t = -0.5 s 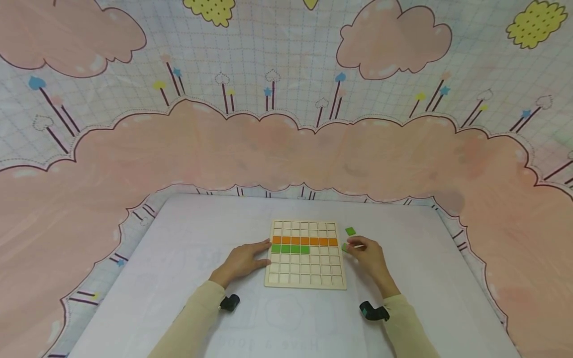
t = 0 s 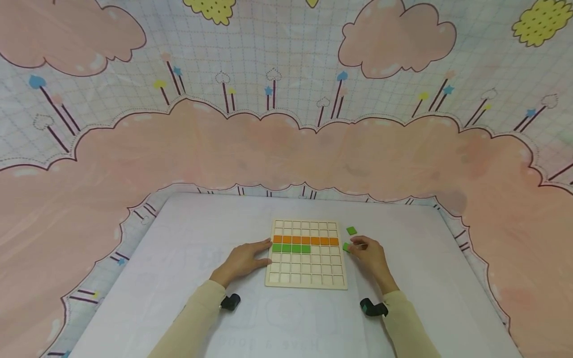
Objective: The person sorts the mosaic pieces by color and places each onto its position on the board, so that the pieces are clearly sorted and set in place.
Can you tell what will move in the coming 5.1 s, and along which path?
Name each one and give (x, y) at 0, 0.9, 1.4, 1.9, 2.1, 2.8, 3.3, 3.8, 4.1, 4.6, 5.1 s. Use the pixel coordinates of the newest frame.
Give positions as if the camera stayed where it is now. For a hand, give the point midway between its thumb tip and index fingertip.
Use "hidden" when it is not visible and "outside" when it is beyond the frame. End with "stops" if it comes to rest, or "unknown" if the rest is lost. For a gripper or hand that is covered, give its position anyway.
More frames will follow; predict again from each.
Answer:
green square mosaic tile: (346, 247) (348, 247) (346, 245) (334, 245) (330, 246) (318, 247) stops
right hand: (344, 244) (345, 247) (343, 244) (331, 244) (326, 244) (313, 244) (310, 246) (309, 248) (310, 248) (314, 247) (325, 243)

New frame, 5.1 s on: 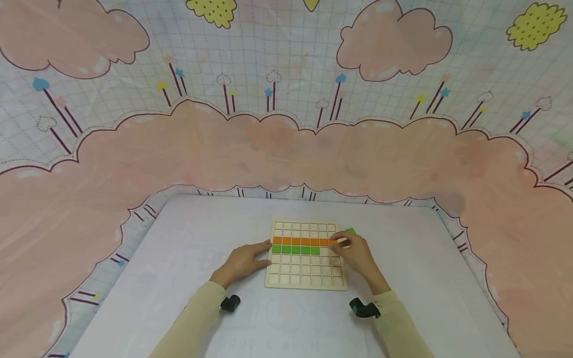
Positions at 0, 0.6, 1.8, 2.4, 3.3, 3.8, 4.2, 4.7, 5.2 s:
green square mosaic tile: (351, 232) hidden (351, 232) (351, 233) (350, 234) (344, 239) (338, 243) (330, 247) hidden
right hand: (324, 243) (340, 237) (349, 228) (347, 232) (348, 233) (341, 237) (336, 242) (326, 245) unknown

